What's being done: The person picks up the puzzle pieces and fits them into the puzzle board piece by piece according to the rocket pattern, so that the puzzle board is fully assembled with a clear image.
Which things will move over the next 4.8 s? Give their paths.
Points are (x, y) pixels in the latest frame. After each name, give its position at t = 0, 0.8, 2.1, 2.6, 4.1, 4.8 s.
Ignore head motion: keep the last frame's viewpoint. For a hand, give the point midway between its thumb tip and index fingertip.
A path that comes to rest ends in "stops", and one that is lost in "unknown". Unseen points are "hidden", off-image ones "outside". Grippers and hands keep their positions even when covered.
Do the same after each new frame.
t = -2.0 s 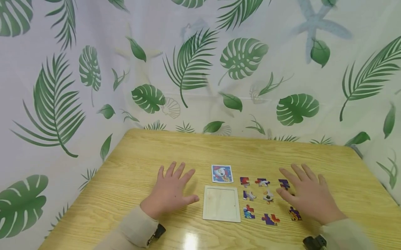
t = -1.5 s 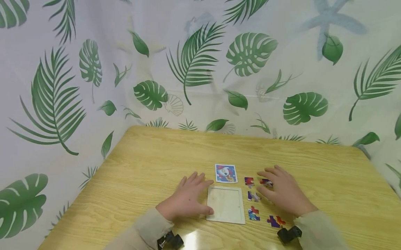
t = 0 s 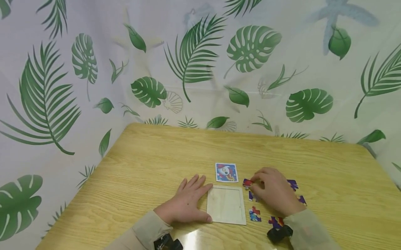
red corner puzzle piece: (247, 183) (220, 191) (215, 193) stops
right hand: (252, 179) (228, 186) (223, 187) (226, 188) (272, 175) (271, 176)

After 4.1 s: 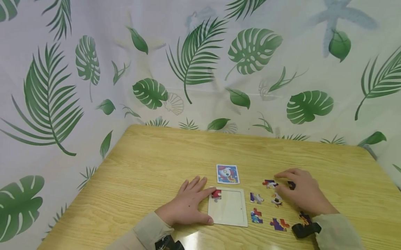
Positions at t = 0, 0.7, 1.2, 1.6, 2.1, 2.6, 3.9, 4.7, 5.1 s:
red, white and purple puzzle piece: (270, 183) (270, 184) (269, 183) (269, 183) (260, 181) (239, 187) (227, 194) stops
right hand: (274, 177) (272, 177) (271, 178) (271, 178) (263, 177) (245, 183) (232, 189) (233, 189) (239, 187)

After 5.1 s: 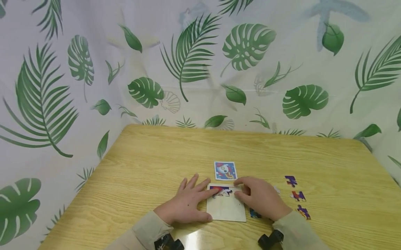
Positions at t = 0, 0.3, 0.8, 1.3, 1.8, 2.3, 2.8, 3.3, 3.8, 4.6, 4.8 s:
purple corner puzzle piece: (291, 181) (291, 181) (291, 181) (291, 181) (290, 179) (290, 179) (290, 179) (274, 178) (250, 185) (234, 191) (234, 191)
right hand: (236, 184) (244, 180) (271, 175) (290, 174) (288, 174) (288, 174) (288, 173) (273, 172) (252, 180) (237, 185) (237, 186)

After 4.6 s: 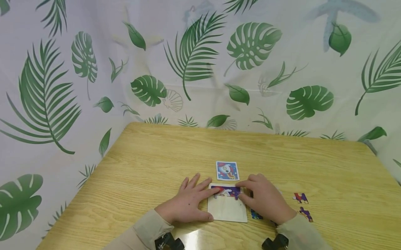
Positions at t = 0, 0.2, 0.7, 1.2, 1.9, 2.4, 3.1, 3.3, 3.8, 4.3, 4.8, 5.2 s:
purple and white edge puzzle piece: (255, 195) (255, 195) (255, 195) (255, 195) (255, 195) (256, 194) (257, 193) (257, 193) (241, 195) (223, 197) (217, 198) (216, 198)
right hand: (239, 185) (239, 186) (239, 187) (242, 187) (255, 187) (257, 188) (257, 187) (256, 187) (244, 189) (228, 192) (223, 194) (222, 193)

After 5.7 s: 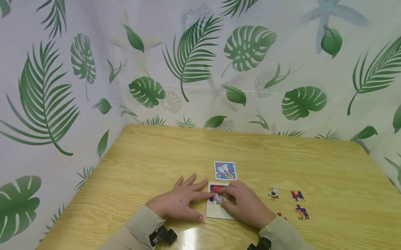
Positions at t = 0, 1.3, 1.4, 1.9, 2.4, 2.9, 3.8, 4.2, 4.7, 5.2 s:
white cartoon face puzzle piece: (273, 193) (273, 193) (273, 193) (273, 193) (273, 193) (273, 190) (273, 190) (273, 189) (255, 191) (231, 196)
right hand: (223, 191) (237, 182) (241, 181) (266, 175) (273, 183) (274, 185) (273, 185) (274, 186) (257, 188) (237, 192)

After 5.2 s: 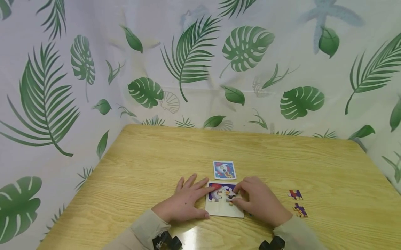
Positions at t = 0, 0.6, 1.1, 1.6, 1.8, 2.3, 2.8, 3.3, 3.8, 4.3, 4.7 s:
right hand: (236, 191) (231, 192) (229, 191) (228, 192) (229, 192) (230, 191) (240, 186) (269, 181) (295, 184) stops

